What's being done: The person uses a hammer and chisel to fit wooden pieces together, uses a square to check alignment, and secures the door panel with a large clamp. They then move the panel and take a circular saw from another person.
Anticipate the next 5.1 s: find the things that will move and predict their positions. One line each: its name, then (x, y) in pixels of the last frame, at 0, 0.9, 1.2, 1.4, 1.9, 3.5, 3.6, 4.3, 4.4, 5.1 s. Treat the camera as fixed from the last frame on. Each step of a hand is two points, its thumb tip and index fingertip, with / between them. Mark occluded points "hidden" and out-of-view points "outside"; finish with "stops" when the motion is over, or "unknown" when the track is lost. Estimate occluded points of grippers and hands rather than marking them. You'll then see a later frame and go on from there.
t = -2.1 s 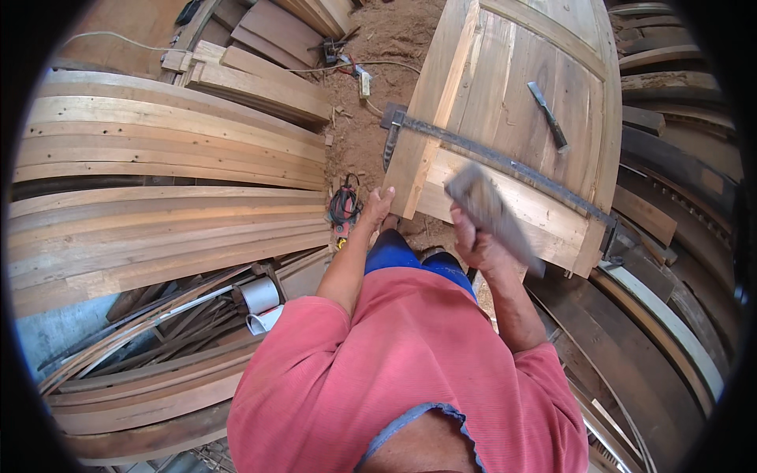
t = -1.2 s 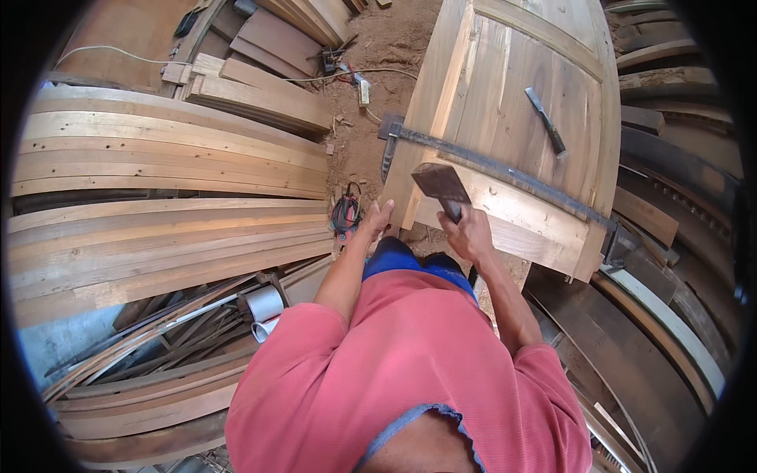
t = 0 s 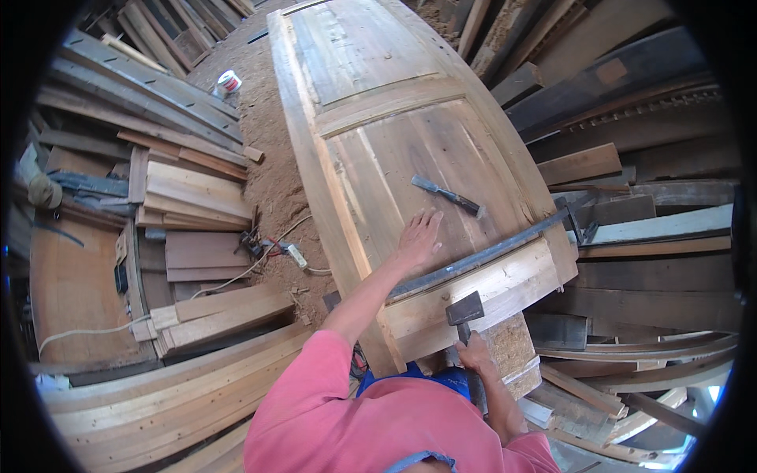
axe-shaped hammer with dark handle: (468, 335) (475, 331) (539, 324) (587, 336) (477, 331) (264, 336) (245, 346) (224, 368) (232, 359) (414, 346)
wood chisel: (447, 195) (430, 278) (425, 313) (423, 318) (432, 333) (341, 369) (339, 370) (337, 369) (338, 367) (300, 371)
left hand: (435, 243)/(436, 213) (442, 275)/(436, 269) (434, 309)/(427, 303) (432, 314)/(426, 310) (437, 332)/(435, 321) (344, 353)/(340, 352) (346, 353)/(341, 352) (350, 346)/(346, 345) (352, 345)/(350, 343) (312, 334)/(314, 338)
right hand: (456, 344)/(469, 339) (465, 336)/(468, 332) (527, 325)/(526, 320) (579, 329)/(578, 325) (474, 355)/(481, 344) (265, 358)/(263, 338) (243, 363)/(238, 343) (253, 372)/(248, 360) (261, 370)/(256, 359) (424, 357)/(428, 346)

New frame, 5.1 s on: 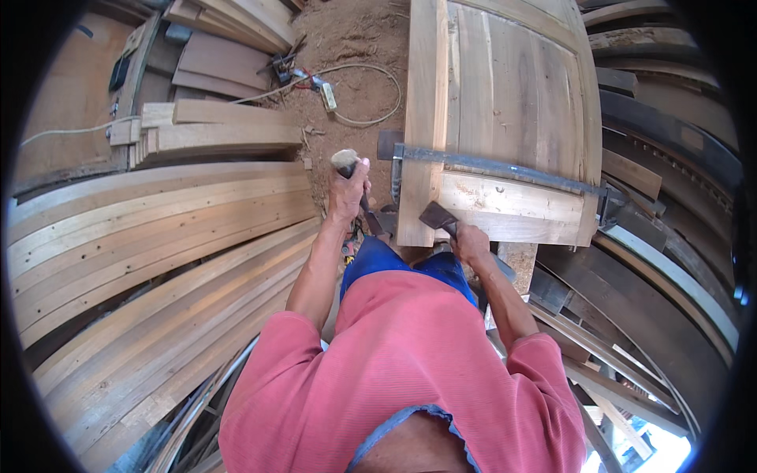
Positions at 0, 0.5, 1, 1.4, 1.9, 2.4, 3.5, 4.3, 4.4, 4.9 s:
axe-shaped hammer with dark handle: (447, 225) (472, 234) (393, 209) (370, 187) (353, 174) (324, 166) hidden hidden hidden hidden
wood chisel: (357, 193) (460, 254) (394, 258) (309, 192) (281, 129) (281, 129) hidden hidden hidden hidden
long steel bar clamp: (502, 169) (502, 169) (502, 169) (502, 169) (502, 169) (502, 169) (614, 182) (607, 183) (603, 181) (583, 182)
left hand: (368, 160)/(364, 167) (480, 267)/(495, 252) (392, 253)/(367, 229) (340, 214)/(324, 205) (332, 228)/(328, 229) (343, 263)/(340, 263) (369, 179)/(362, 175) (363, 175)/(360, 178) (360, 174)/(356, 178) (342, 171)/(344, 176)
right hand: (453, 240)/(459, 232) (468, 230)/(462, 232) (383, 224)/(388, 223) (350, 183)/(357, 189) (344, 179)/(354, 179) (317, 191)/(324, 181) (603, 212)/(600, 219) (600, 213)/(598, 217) (598, 216)/(596, 219) (592, 225)/(589, 227)

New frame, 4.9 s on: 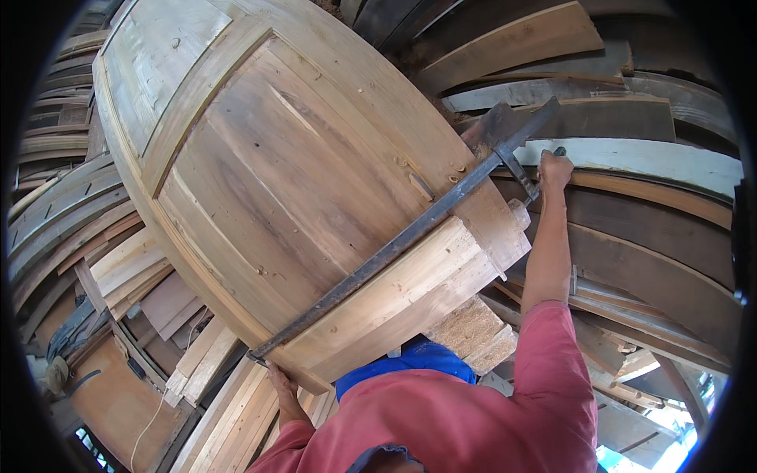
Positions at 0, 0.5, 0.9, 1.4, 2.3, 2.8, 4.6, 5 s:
long steel bar clamp: (402, 242) (411, 234) (406, 236) (404, 234) (400, 236) (401, 237) (339, 305) (318, 367)
left hand: (265, 361)/(275, 352) (264, 360)/(276, 354) (264, 365)/(275, 361) (264, 362)/(274, 357) (262, 361)/(274, 357) (264, 361)/(276, 358) (289, 387)/(291, 394) (300, 399)/(304, 402)
right hand: (544, 153)/(542, 160) (545, 152)/(547, 161) (541, 145)/(541, 155) (547, 147)/(546, 156) (541, 147)/(540, 159) (544, 144)/(542, 158) (414, 222)/(416, 220) (375, 297)/(367, 311)

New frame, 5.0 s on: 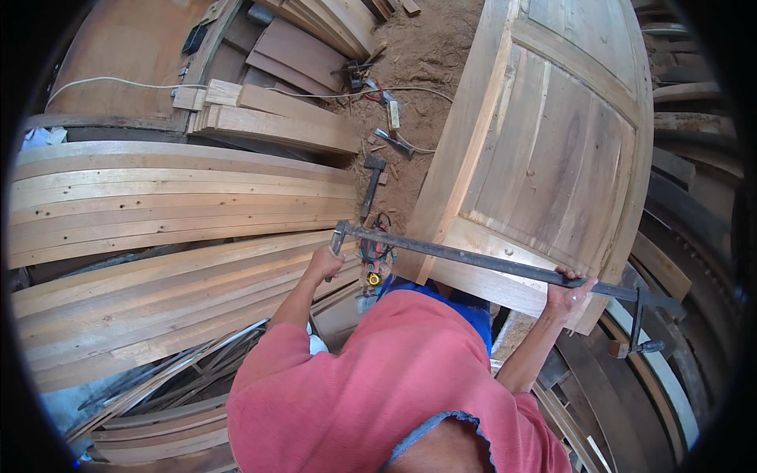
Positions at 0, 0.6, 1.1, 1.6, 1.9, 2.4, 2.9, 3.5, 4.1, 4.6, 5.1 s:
long steel bar clamp: (503, 266) (509, 284) (513, 264) (498, 192) (505, 153) (509, 97) (512, 16) outside hidden hidden outside
left hand: (344, 255)/(337, 260) (331, 267)/(322, 269) (340, 203)/(332, 201) (346, 143)/(338, 131) (326, 138)/(324, 129) (309, 143)/(308, 144) (333, 120)/(330, 124) (373, 28)/(366, 33) outside outside outside
right hand: (598, 277)/(583, 277) (597, 290)/(584, 295) (603, 303)/(589, 303) (579, 209)/(567, 203) (561, 122)/(552, 119) (574, 40)/(548, 35) outside unknown

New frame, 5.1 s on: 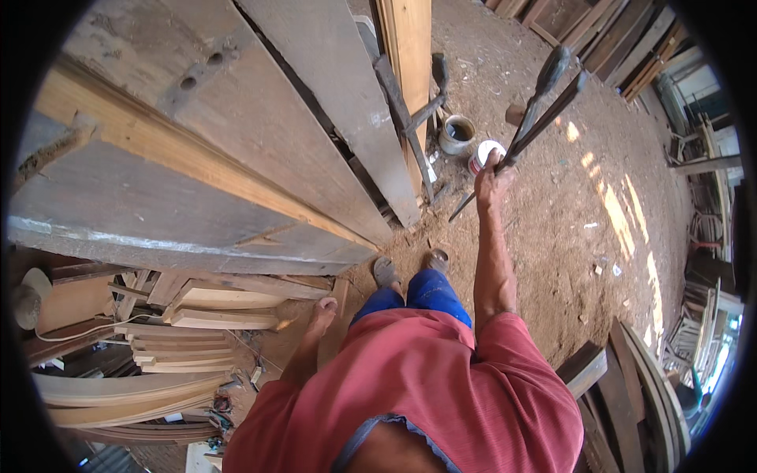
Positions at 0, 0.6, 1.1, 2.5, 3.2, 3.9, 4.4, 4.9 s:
long steel bar clamp: (518, 148) (420, 136) (415, 135) hidden hidden hidden hidden hidden
short wooden block: (339, 296) (339, 296) (339, 296) (339, 296) (323, 329) (305, 366) (254, 430) (271, 456)
left hand: (336, 303)/(337, 302) (387, 312)/(385, 313) (390, 294)/(393, 301) (384, 426)/(379, 452) (391, 443)/(395, 467) (388, 428)/(383, 452) (382, 423)/(383, 443) (305, 458)/(310, 465)
right hand: (496, 150)/(490, 164) (419, 161)/(434, 141) (414, 158)/(422, 151) (319, 305)/(321, 299) (345, 304)/(337, 307) (283, 365)/(288, 353) (238, 415)/(251, 416) (251, 447)/(258, 443)

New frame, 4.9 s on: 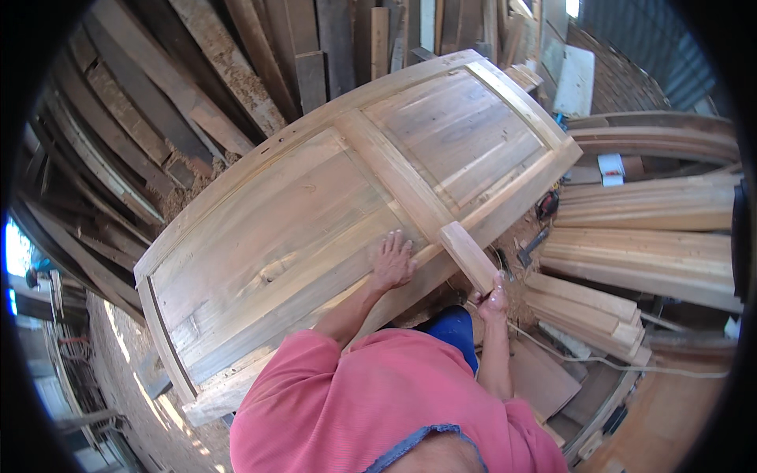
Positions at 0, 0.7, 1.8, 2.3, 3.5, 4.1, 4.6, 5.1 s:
short wooden block: (470, 258) (491, 188) (479, 193) (479, 193) (479, 193) (479, 193) hidden hidden
left hand: (413, 263)/(407, 240) (427, 260)/(408, 237) (493, 162)/(487, 144) (508, 155)/(501, 134) (504, 150)/(498, 131) (499, 124)/(493, 114) (491, 261)/(482, 260) (485, 272)/(477, 272)
right hand: (500, 272)/(488, 273) (507, 210)/(491, 218) (528, 233)/(524, 233) (529, 264)/(527, 265) (519, 302)/(517, 306) (478, 311)/(483, 310) (474, 310)/(480, 306) (475, 298)/(477, 296)

